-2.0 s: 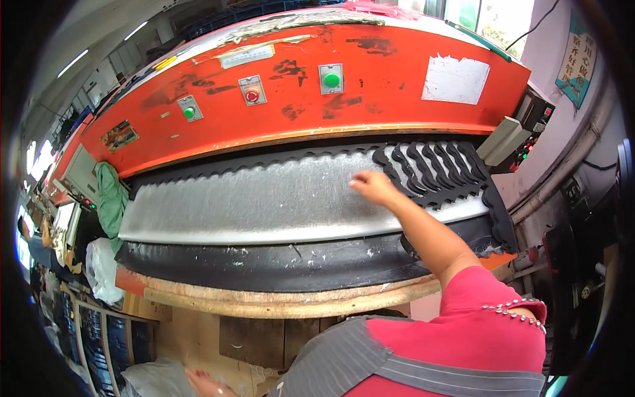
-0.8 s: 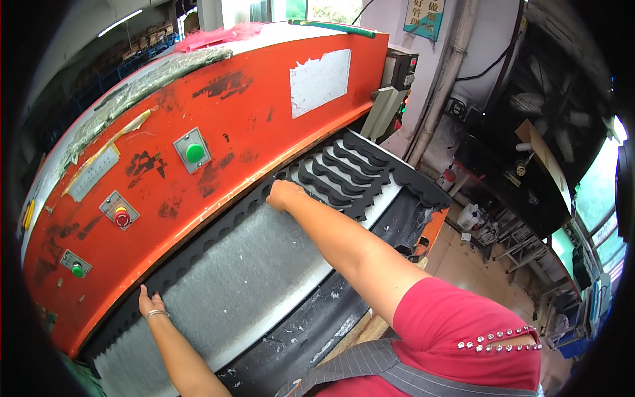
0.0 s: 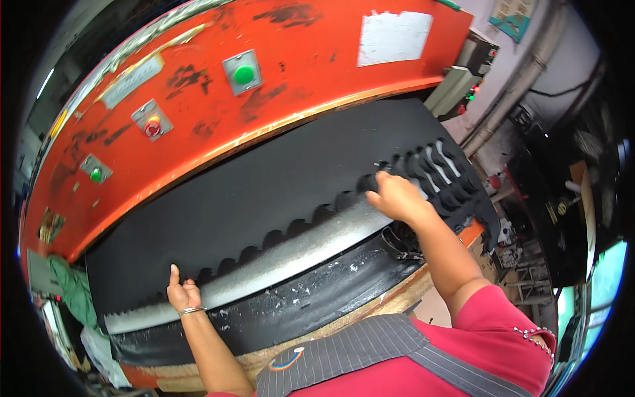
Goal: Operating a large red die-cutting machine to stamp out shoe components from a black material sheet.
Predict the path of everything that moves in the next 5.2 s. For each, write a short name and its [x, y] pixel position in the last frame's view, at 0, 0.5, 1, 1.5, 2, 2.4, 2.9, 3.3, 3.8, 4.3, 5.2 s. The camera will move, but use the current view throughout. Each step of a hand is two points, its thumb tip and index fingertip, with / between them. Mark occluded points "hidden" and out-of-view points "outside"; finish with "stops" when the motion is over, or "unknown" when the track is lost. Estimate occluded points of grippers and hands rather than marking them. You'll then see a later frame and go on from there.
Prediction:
black material sheet with scalloped edge: [273, 189] [246, 217] [246, 217] [259, 201] [244, 204] [239, 200] [246, 196] [254, 187] [280, 188] [239, 185] [239, 185]
curved metal cutting die: [399, 241] [399, 241] [399, 241] [399, 241] [399, 241] [399, 241] [399, 241] [399, 241] [399, 241] [399, 241] [363, 280]
left hand: [171, 265]/[172, 263] [185, 305]/[189, 308] [196, 255]/[179, 246] [156, 285]/[159, 281] [142, 276]/[148, 268] [149, 263]/[152, 266] [162, 258]/[168, 274] [161, 254]/[168, 269] [154, 272]/[162, 283] [160, 287]/[142, 299] [228, 246]/[211, 231]
right hand: [373, 196]/[384, 185] [355, 224]/[367, 182] [306, 233]/[297, 203] [382, 171]/[380, 184] [384, 144]/[375, 147] [373, 140]/[380, 155] [371, 145]/[385, 150] [371, 147]/[383, 158] [376, 163]/[384, 176] [401, 197]/[406, 187] [370, 303]/[357, 271]

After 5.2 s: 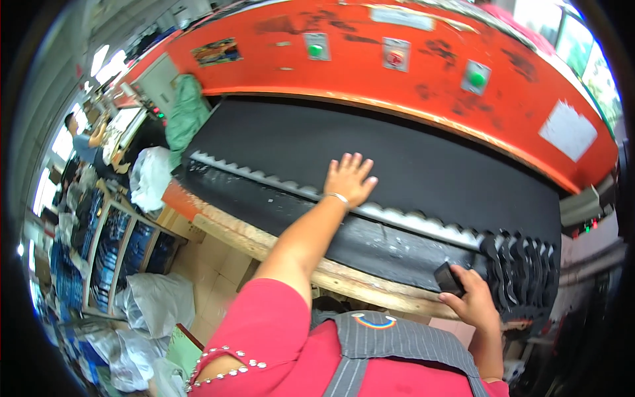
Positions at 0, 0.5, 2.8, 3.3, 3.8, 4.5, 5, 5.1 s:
curved metal cutting die: [449, 280] [408, 156] [402, 157] [400, 156] [402, 156] [239, 125] [234, 126] [243, 131]
left hand: [373, 180]/[367, 160] [301, 183]/[302, 160] unknown
right hand: [442, 299]/[455, 268] [390, 194]/[393, 168] [370, 180]/[399, 176] [371, 177]/[397, 176] [376, 189]/[395, 182] [230, 158]/[242, 148] [227, 159]/[237, 149] [234, 166]/[246, 157]

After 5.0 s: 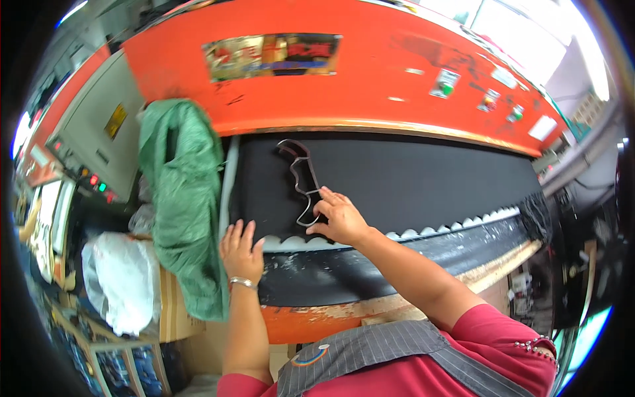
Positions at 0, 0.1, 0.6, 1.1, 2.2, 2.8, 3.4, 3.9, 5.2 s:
black material sheet with scalloped edge: [417, 187] [417, 187] [417, 187] [417, 187] [417, 187] [417, 187] [417, 187] [417, 187] [430, 174]
curved metal cutting die: [303, 182] [328, 187] [503, 235] [522, 252] [436, 198] [403, 174] [400, 167] stops
left hand: [260, 241]/[251, 224] [257, 241]/[248, 224] [268, 227]/[255, 217] [422, 205]/[416, 189] [321, 238]/[316, 206] [311, 234]/[304, 209] [335, 214]/[324, 190] [293, 215]/[279, 203] [295, 182]/[291, 182]
right hand: [310, 232]/[320, 214] [334, 239]/[344, 220] [485, 275]/[493, 267] [504, 286]/[512, 281] [424, 245]/[435, 229] [400, 221]/[414, 190] [420, 196]/[423, 175] [426, 199]/[434, 184] [465, 178]/[461, 182]

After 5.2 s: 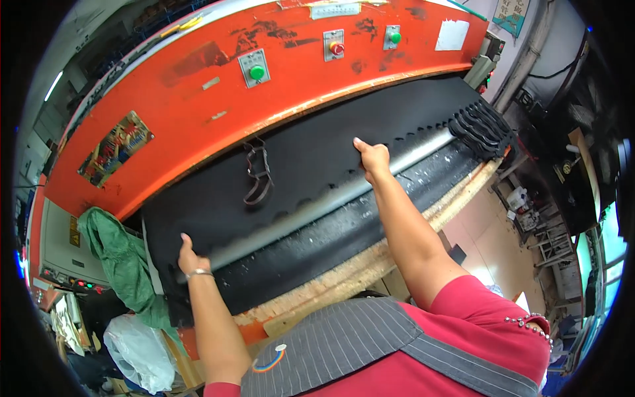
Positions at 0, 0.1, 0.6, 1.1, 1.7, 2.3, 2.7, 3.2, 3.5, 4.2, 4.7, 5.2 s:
black material sheet with scalloped edge: [332, 147] [329, 145] [332, 145] [356, 128] [367, 127] [377, 117] stops
curved metal cutting die: [258, 173] [258, 173] [258, 173] [258, 173] [258, 173] [238, 169] [248, 168] [444, 121] [482, 135] [467, 90] [463, 90] [418, 110]
left hand: [183, 230]/[187, 229] [188, 233]/[190, 237] [190, 225]/[193, 239] [187, 232]/[194, 241] [230, 232]/[204, 224] [246, 181]/[226, 186] [251, 183]/[234, 190] [426, 134]/[423, 120] [467, 141]/[472, 127] [428, 213]/[422, 206] [439, 213]/[434, 217] [451, 232]/[447, 225]
right hand: [353, 140]/[353, 145] [349, 146]/[352, 156] [353, 148]/[356, 163] [352, 156]/[353, 175] [352, 154]/[351, 177] [428, 226]/[423, 224] [462, 230]/[457, 231] [491, 173]/[490, 165] [494, 163]/[491, 144] [467, 109]/[469, 103] [466, 112]/[467, 101] [432, 128]/[429, 116]

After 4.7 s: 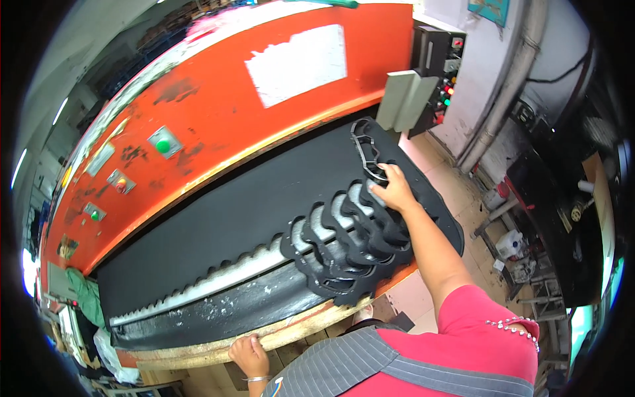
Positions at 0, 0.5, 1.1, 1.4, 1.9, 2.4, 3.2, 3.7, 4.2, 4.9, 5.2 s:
curved metal cutting die: [368, 150] [251, 213] [236, 208] [222, 203] [183, 236] [188, 231] [280, 198] [372, 141] [378, 132] stops
left hand: [255, 339]/[256, 339] [257, 363]/[253, 356] [237, 391]/[238, 386] [218, 383]/[218, 379] [170, 363]/[169, 360] [176, 360]/[175, 357] [159, 348]/[158, 347] [162, 344]/[162, 347] [234, 328]/[223, 328] [250, 335]/[235, 330] [243, 325]/[246, 339]
right hand: [372, 186]/[381, 165] [280, 232]/[281, 212] [212, 234]/[230, 206] [210, 232]/[219, 215] [204, 270]/[195, 235] [206, 263]/[213, 247] [300, 238]/[306, 222] [385, 174]/[392, 162] [384, 168]/[385, 154] [372, 172]/[376, 157] [374, 170]/[376, 156]

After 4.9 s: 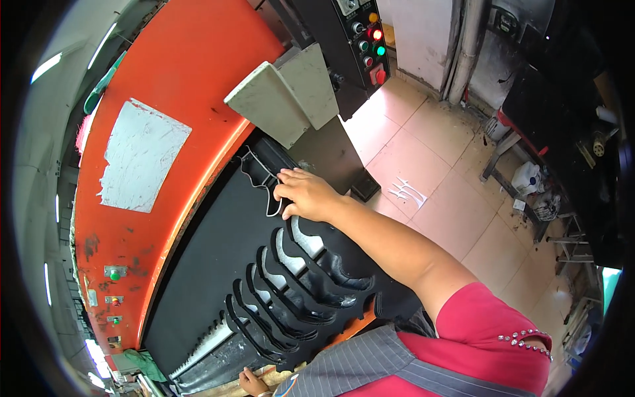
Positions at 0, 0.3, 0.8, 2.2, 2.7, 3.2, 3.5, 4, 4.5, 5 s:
curved metal cutting die: [262, 177] [263, 179] [260, 181] hidden hidden hidden [238, 247] [299, 227] [297, 226] [274, 226]
left hand: [254, 369]/[243, 368] [245, 365]/[252, 373] [253, 369]/[262, 375] [134, 363]/[125, 361] [231, 380]/[232, 374] [264, 374]/[263, 371] [279, 386]/[278, 389] [287, 378]/[284, 381] [343, 280]/[341, 274] [307, 261]/[309, 261]
right hand: [284, 217]/[282, 196] [286, 213]/[281, 195] [296, 212]/[290, 194] [120, 328]/[119, 319] [246, 388]/[249, 374] [284, 379]/[272, 365] outside/[287, 390] [345, 271]/[341, 263] [354, 277]/[352, 267] [314, 262]/[317, 253]

